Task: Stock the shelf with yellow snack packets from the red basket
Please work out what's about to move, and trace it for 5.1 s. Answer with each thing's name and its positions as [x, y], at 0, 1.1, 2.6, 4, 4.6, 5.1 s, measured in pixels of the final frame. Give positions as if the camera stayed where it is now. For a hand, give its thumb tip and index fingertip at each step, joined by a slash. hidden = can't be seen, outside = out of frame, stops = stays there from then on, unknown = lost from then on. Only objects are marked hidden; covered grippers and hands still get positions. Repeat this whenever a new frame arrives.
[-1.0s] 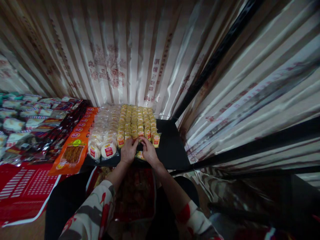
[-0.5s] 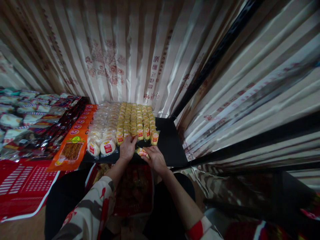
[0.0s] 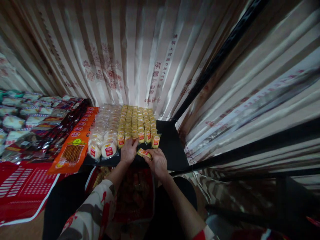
yellow snack packet with red label: [144, 154] [142, 150] [143, 143] [142, 139] stops
right hand: [145, 156]/[145, 151] [145, 155]/[144, 155] [143, 145]/[142, 142] [151, 137]/[151, 130] [149, 132]/[148, 132] [151, 129]/[150, 131]

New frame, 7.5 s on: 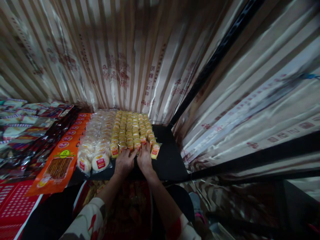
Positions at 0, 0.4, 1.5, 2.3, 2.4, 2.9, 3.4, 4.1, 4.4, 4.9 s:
right hand: [141, 150]/[141, 143] [142, 150]/[144, 141] [143, 139]/[145, 135] [147, 136]/[146, 132] [146, 135]/[145, 132] [145, 133]/[144, 129] [146, 131]/[144, 128] [143, 139]/[145, 137] [144, 141]/[148, 140] [142, 137]/[147, 137]

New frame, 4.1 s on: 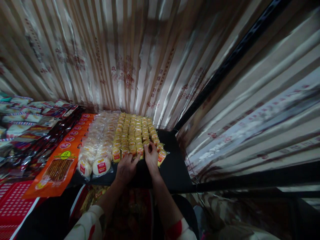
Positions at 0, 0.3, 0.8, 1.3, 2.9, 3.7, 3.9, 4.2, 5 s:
right hand: [146, 144]/[148, 142] [147, 146]/[151, 145] [145, 142]/[150, 142] [147, 145]/[148, 141] [149, 137]/[148, 134] [151, 135]/[148, 131] [152, 138]/[149, 133] [150, 142]/[150, 138] [159, 158]/[168, 151]

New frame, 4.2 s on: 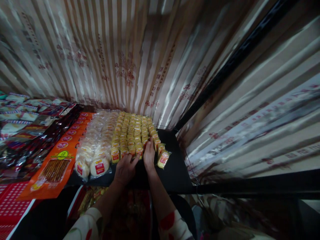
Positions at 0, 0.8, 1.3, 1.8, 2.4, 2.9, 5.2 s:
yellow snack packet with red label: [163, 159] [164, 158] [162, 151] [162, 151] [161, 150] [154, 150] [153, 150]
right hand: [149, 142]/[150, 138] [159, 158]/[168, 152] [146, 150]/[152, 142] [147, 151]/[150, 143] [161, 153]/[169, 148] [155, 150]/[155, 147] [161, 123]/[152, 121]

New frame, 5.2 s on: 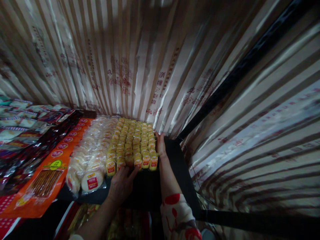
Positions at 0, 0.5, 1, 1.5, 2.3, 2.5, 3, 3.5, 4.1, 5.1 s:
right hand: [162, 132]/[152, 129] [160, 133]/[149, 129] [159, 132]/[148, 129] [168, 141]/[158, 136] [156, 164]/[158, 158] [153, 163]/[155, 157] [152, 163]/[154, 162] [145, 164]/[150, 164] [141, 168]/[149, 164] [144, 162]/[149, 159]

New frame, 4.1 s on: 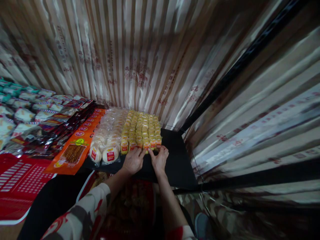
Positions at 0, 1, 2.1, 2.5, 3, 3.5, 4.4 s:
left hand: [141, 158]/[146, 150] [142, 158]/[146, 150] [134, 162]/[136, 151] [133, 162]/[136, 150] [109, 154]/[113, 145] [94, 106]/[103, 107] [101, 106]/[109, 107]
right hand: [150, 148]/[156, 146] [152, 144]/[156, 143] [149, 147]/[155, 146] [148, 146]/[154, 145] [154, 146]/[158, 144] [152, 145]/[164, 140] [149, 145]/[164, 140]

